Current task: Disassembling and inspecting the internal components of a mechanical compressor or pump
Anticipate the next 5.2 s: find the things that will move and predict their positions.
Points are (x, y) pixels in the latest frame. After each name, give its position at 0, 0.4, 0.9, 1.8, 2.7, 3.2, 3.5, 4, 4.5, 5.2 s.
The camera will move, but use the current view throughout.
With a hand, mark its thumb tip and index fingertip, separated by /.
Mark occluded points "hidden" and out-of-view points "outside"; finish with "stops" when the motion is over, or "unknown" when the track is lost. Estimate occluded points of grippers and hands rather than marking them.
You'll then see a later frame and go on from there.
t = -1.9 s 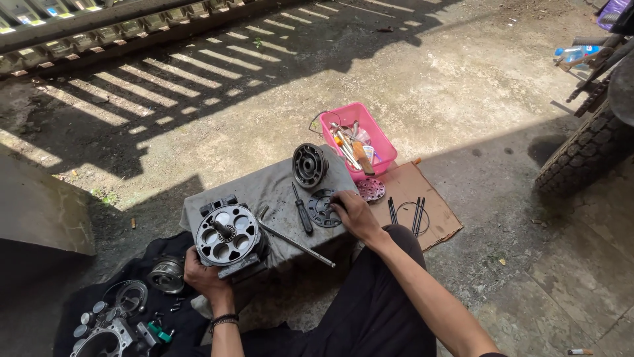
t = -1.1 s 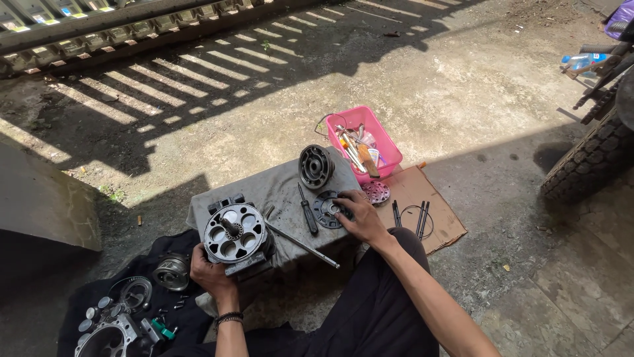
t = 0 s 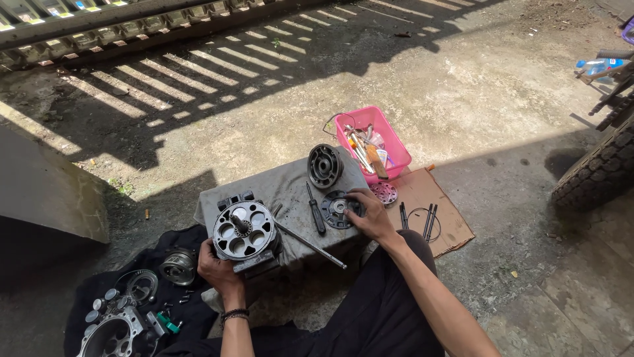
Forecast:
small thrust bearing ring: (243, 229) (243, 229) (243, 229) (243, 229) (240, 225) (237, 226) (240, 225) (236, 225) (238, 220) (227, 215)
left hand: (228, 239)/(220, 240) (229, 238)/(219, 240) (224, 239)/(218, 239) (215, 243)/(219, 239) (247, 234)/(232, 227) (241, 230)/(230, 225) (245, 231)/(231, 222) (248, 242)/(230, 219) (238, 236)/(234, 218) (234, 233)/(236, 205)
right hand: (347, 212)/(346, 197) (342, 216)/(342, 202) (341, 215)/(340, 202) (335, 216)/(336, 204) (327, 174)/(349, 153) (315, 171)/(328, 143) (320, 180)/(330, 149) (323, 184)/(339, 155) stops

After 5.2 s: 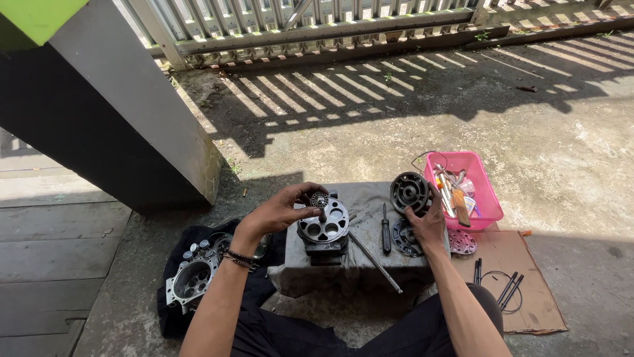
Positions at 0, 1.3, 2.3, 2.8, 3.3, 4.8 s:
small thrust bearing ring: (318, 199) (393, 199) hidden hidden hidden hidden
small silver washer: (409, 236) (409, 236) (408, 233) hidden hidden (406, 196)
left hand: (320, 214)/(328, 193) (391, 198)/(396, 192) (407, 240)/(407, 224) (402, 236)/(403, 225) (407, 236)/(401, 224) (404, 196)/(404, 192)

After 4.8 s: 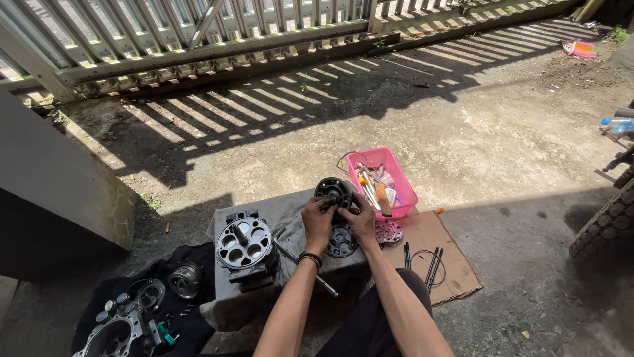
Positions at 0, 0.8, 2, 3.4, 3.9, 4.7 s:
left hand: (332, 203)/(332, 199) (319, 215)/(315, 211) (327, 229)/(321, 212) (333, 230)/(326, 211) (350, 230)/(350, 213) (351, 238)/(350, 222)
right hand: (340, 209)/(351, 191) (341, 208)/(351, 189) (338, 204)/(349, 189) (354, 186)/(360, 187) (422, 215)/(419, 219) (401, 237)/(400, 237)

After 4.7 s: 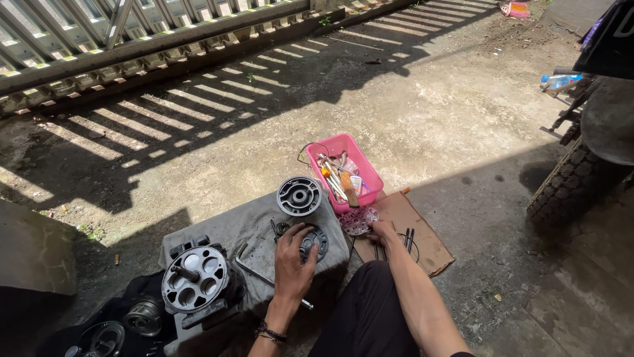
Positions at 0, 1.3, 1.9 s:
silver perforated valve plate: (359, 220) (291, 241) (282, 242)
left hand: (316, 248)/(312, 230) (265, 249)/(268, 239) (280, 252)/(263, 239)
right hand: (370, 224)/(369, 224) (313, 237)/(312, 230) (303, 237)/(305, 227)

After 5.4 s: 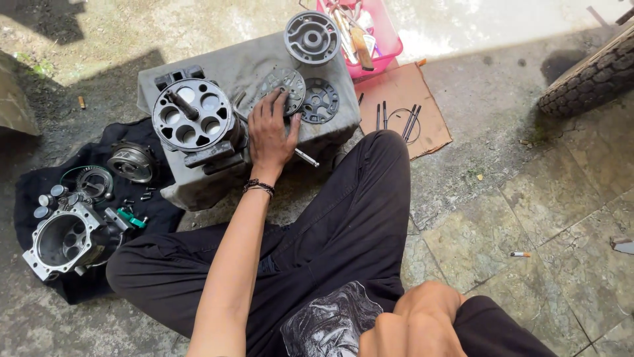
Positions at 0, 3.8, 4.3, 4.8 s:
left hand: (298, 116)/(286, 91) (303, 121)/(293, 96) (304, 118)/(288, 93) (322, 122)/(310, 94)
right hand: outside (449, 337)/(448, 322) (408, 152)/(401, 143) (413, 142)/(419, 144)

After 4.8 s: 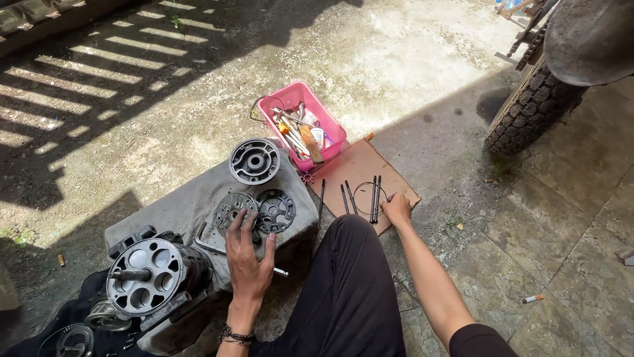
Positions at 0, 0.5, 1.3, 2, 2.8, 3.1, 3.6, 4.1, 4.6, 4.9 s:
thin black rubber O-ring: (371, 198) (369, 194) (378, 189) (397, 179) (365, 158) (277, 218) (105, 327) (125, 276) (137, 266) (136, 262)
left hand: (274, 236)/(256, 214) (286, 240)/(275, 219) (290, 241)/(280, 220) (291, 242)/(283, 220) (297, 233)/(291, 211) (283, 226)/(273, 199) (129, 286)/(96, 259) (95, 258)/(101, 245) (110, 252)/(114, 243) (112, 254)/(114, 243)
right hand: (383, 204)/(389, 203) (384, 195)/(384, 202) (392, 168)/(391, 174) (426, 164)/(423, 164) (377, 145)/(377, 142) (305, 187)/(306, 181) (161, 254)/(162, 239) (143, 219)/(145, 206) (161, 222)/(162, 212) (164, 217)/(163, 208)

